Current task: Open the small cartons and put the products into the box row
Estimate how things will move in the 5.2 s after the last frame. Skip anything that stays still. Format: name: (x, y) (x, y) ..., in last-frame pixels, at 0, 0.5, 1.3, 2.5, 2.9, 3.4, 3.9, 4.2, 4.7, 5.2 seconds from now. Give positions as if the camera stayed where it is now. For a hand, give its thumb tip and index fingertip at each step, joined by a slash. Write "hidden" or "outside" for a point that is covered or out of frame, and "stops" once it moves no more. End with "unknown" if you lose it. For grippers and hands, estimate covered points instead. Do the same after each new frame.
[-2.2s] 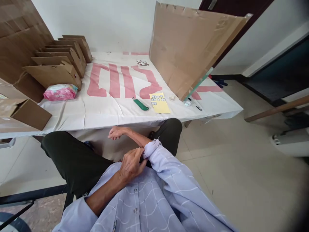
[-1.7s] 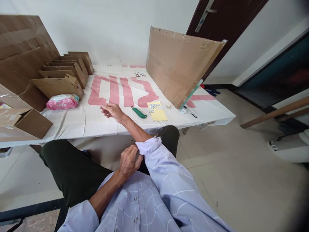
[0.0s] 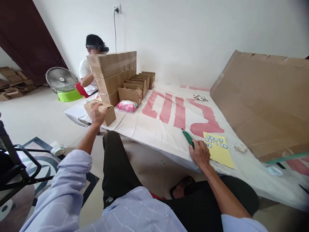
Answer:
small taped cardboard carton: (104, 113) (115, 115) (132, 119) (157, 133) (158, 133) (154, 134) (154, 135) stops
green utility knife: (188, 138) (188, 139) (189, 139) (188, 140) (187, 138) (189, 140) (189, 140) (189, 140) (189, 140) (178, 125)
right hand: (191, 145)/(190, 141) (190, 146)/(190, 141) (191, 146)/(191, 141) (191, 146)/(191, 141) (187, 141)/(186, 137) (175, 143)/(172, 143) (175, 143)/(173, 135) (173, 147)/(174, 136) (190, 146)/(191, 144) (189, 126)/(187, 132)

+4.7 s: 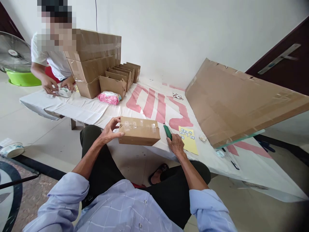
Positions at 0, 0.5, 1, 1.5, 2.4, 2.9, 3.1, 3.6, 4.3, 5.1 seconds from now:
green utility knife: (168, 132) (161, 119) (149, 123) (144, 123) (137, 122) (136, 121) (138, 121) (157, 123) (154, 124) (156, 126)
right hand: (168, 137)/(169, 136) (170, 120)/(167, 126) (152, 125)/(150, 124) (147, 124)/(143, 124) (142, 123)/(139, 124) (140, 122)/(139, 125) (144, 121)/(143, 124) (162, 124)/(159, 126) (157, 126)/(155, 125) (160, 130)/(157, 129)

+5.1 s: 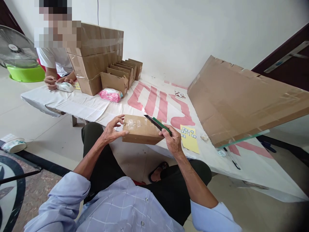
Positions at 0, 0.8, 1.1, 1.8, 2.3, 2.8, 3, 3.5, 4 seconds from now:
green utility knife: (159, 124) (160, 120) (156, 121) (155, 122) (155, 124) (154, 125) (155, 123) (155, 121) (167, 120)
left hand: (129, 132)/(122, 126) (129, 125)/(126, 121) (128, 123)/(128, 119) (126, 118)/(127, 118) (127, 118)/(129, 114) (128, 118)/(128, 118) (126, 116)/(126, 117) (125, 115)/(129, 115) (130, 129)/(131, 115)
right hand: (162, 128)/(160, 127) (161, 124)/(160, 121) (157, 124)/(157, 120) (156, 126)/(156, 122) (156, 127)/(156, 123) (156, 128)/(156, 124) (155, 127)/(156, 122) (156, 126)/(156, 120) (166, 125)/(167, 120)

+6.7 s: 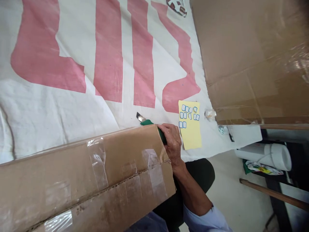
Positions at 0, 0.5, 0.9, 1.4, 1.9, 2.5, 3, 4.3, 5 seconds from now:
green utility knife: (151, 126) (152, 129) (154, 131) (155, 135) stops
small blue-edged label sticker: hidden hidden hidden (137, 207) outside outside outside (195, 132) (191, 130)

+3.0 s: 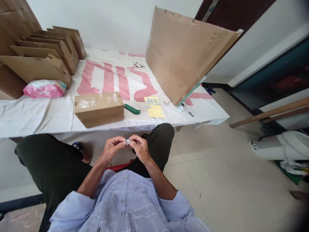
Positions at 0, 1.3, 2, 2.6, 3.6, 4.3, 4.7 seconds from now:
small blue-edged label sticker: (128, 142) (154, 107) stops
left hand: (128, 142)/(127, 145) (152, 124)/(153, 122) (153, 125)/(153, 122) (152, 125)/(153, 122) (151, 125)/(153, 121) stops
right hand: (127, 140)/(128, 143) (154, 107)/(154, 109) (152, 107)/(153, 110) (153, 108)/(153, 108) (152, 110)/(151, 109) (162, 105)/(159, 105) (163, 105)/(160, 105)

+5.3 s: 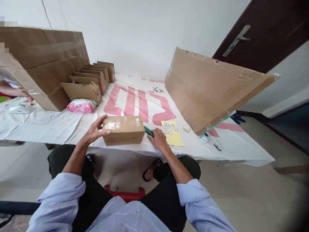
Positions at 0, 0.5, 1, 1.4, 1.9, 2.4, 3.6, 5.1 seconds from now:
green utility knife: (149, 132) (147, 114) (121, 128) (118, 129) (128, 125) (131, 126) (130, 128) (129, 130)
left hand: (111, 130)/(107, 115) (111, 138)/(104, 125) (112, 144)/(103, 128) (112, 145)/(103, 128) (112, 144)/(104, 128) (113, 145)/(108, 135) (114, 145)/(106, 131) (115, 146)/(108, 132)
right hand: (149, 135)/(150, 134) (152, 119)/(150, 122) (125, 127)/(126, 130) (122, 128)/(123, 131) (131, 125)/(135, 128) (135, 125)/(137, 130) (133, 125)/(139, 129) (132, 128)/(134, 130)

